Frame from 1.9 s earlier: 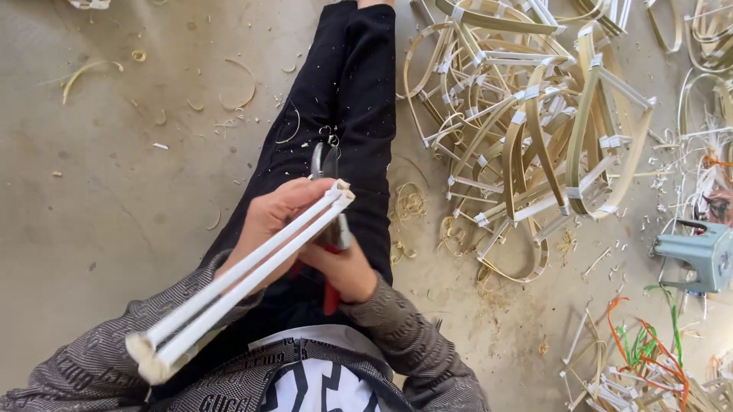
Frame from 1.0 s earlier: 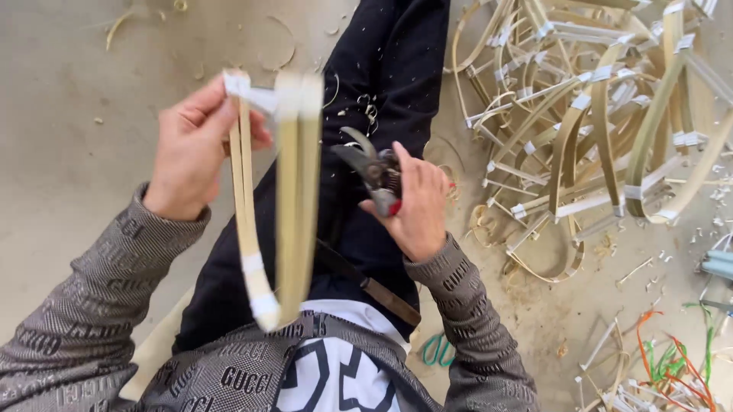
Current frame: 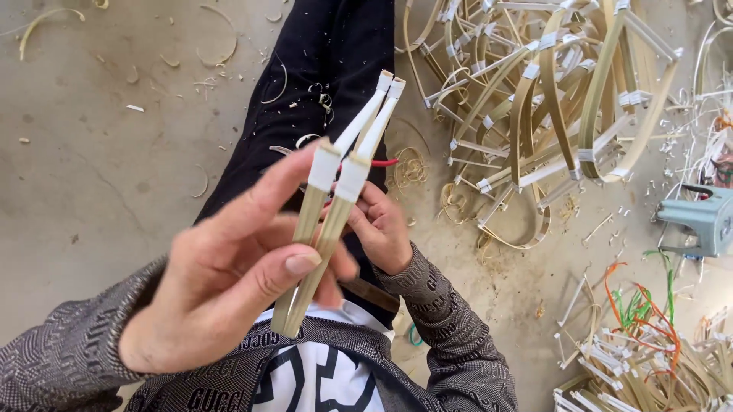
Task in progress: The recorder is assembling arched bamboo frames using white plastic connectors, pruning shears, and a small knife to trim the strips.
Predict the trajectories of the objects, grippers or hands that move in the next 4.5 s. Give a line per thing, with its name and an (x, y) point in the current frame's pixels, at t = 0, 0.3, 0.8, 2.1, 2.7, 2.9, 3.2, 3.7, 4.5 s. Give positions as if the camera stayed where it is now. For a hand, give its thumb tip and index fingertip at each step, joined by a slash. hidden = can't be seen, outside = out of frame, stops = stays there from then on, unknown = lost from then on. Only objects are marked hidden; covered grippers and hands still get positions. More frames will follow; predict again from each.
arched bamboo frame with white crossbar: (334, 200) (331, 213) (318, 230) (381, 282) (384, 260) (394, 267) (406, 278) (408, 276) (327, 239)
wooden-handled knife: (366, 291) (366, 291) (380, 276) (293, 319) (287, 325) (281, 333) (294, 317) (302, 316) (327, 269)
left hand: (300, 261)/(306, 146) (308, 269)/(317, 171) (285, 203)/(308, 140) (250, 256)/(276, 242) (234, 260)/(235, 204) (238, 267)/(239, 203) (238, 274)/(234, 206) (237, 279)/(235, 208) (195, 241)/(185, 183)
right hand: (345, 205)/(335, 182) (377, 182)/(351, 189) (336, 206)/(330, 193) (291, 271)/(279, 219) (292, 278)/(285, 209) (281, 282)/(271, 225) (291, 271)/(278, 235) (293, 272)/(277, 240) (315, 225)/(313, 179)

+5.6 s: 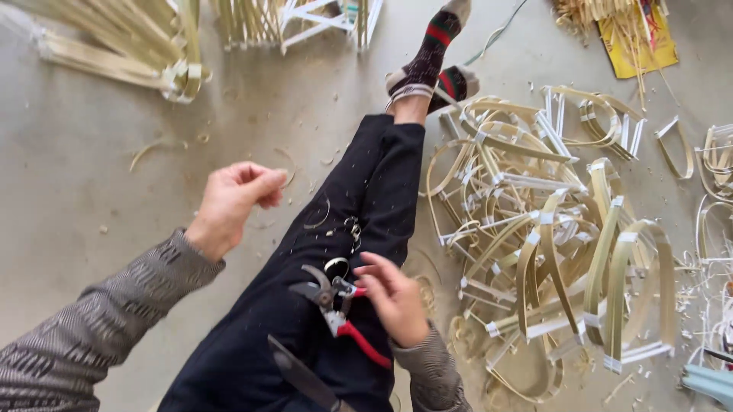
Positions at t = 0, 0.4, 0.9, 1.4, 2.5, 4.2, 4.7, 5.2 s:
bunch of arched bamboo frames: (309, 21) (309, 21) (314, 9) (298, 13) (234, 41) hidden (190, 193) (105, 300)
bunch of arched bamboo frames: (235, 21) (235, 21) (235, 21) (235, 21) (235, 21) (235, 21) (235, 21) outside
left hand: (275, 173)/(275, 180) (348, 79)/(359, 39) outside (289, 4)/outside (174, 26)/(168, 29) unknown
right hand: (372, 276)/(370, 252) (345, 269)/(343, 251) (344, 266)/(345, 249) (346, 267)/(348, 248) (358, 232)/(357, 214) (361, 243)/(358, 227) stops

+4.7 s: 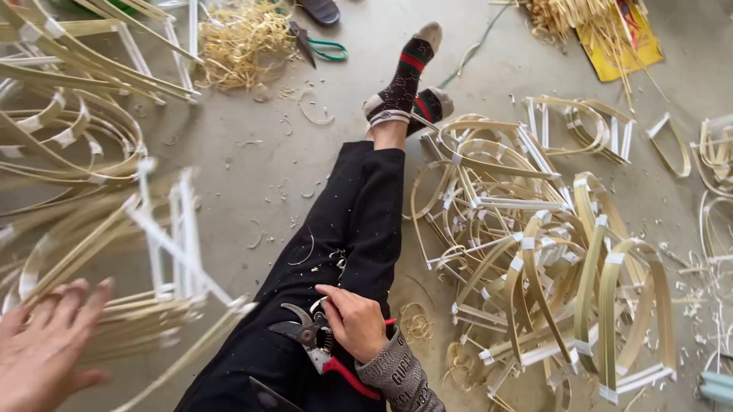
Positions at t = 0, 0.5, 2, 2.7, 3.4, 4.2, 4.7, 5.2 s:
red-handled pruning shears: (321, 341) (321, 341) (321, 341) (321, 341) (317, 338) (329, 383) (317, 403) (317, 386)
bunch of arched bamboo frames: (120, 280) outside stops
bunch of arched bamboo frames: (97, 51) (103, 70) (110, 300) stops
arched bamboo frame with white crossbar: hidden hidden (19, 336) (323, 397) outside outside outside outside
left hand: (105, 342)/(94, 306) (139, 80)/(136, 15) (110, 340)/(126, 305) outside (191, 320)/(200, 284) (267, 386)/(283, 361) stops
right hand: (323, 301)/(320, 284) (320, 300)/(316, 282) (306, 362)/(304, 324) (340, 326)/(329, 308) (311, 378)/(323, 312) (345, 396)/(345, 350) outside/(324, 369) (314, 390)/(319, 363)

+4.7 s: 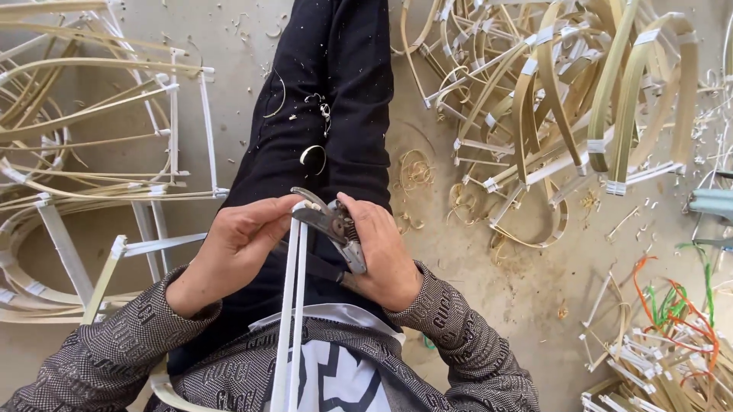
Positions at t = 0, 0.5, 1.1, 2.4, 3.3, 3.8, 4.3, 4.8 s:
red-handled pruning shears: (338, 229) (335, 222) (387, 164) (322, 194) stops
arched bamboo frame with white crossbar: (263, 332) (264, 322) (312, 215) (208, 190) (309, 188) (590, 105) stops
arched bamboo frame with white crossbar: hidden hidden hidden hidden hidden hidden (70, 89) (312, 171)
left hand: (289, 222)/(305, 198) (285, 222)/(302, 200) (223, 267)/(236, 190) (159, 108)/(172, 80) (257, 211)/(242, 113) (190, 182)/(181, 152) (86, 163)/(97, 146) (186, 256)/(215, 216)
right hand: (344, 253)/(342, 194) (332, 225)/(334, 199) (350, 189)/(352, 158) (336, 227)/(343, 154) (356, 214)/(343, 192) (508, 184)/(502, 151) (351, 213)/(345, 182) (348, 177)/(336, 163)

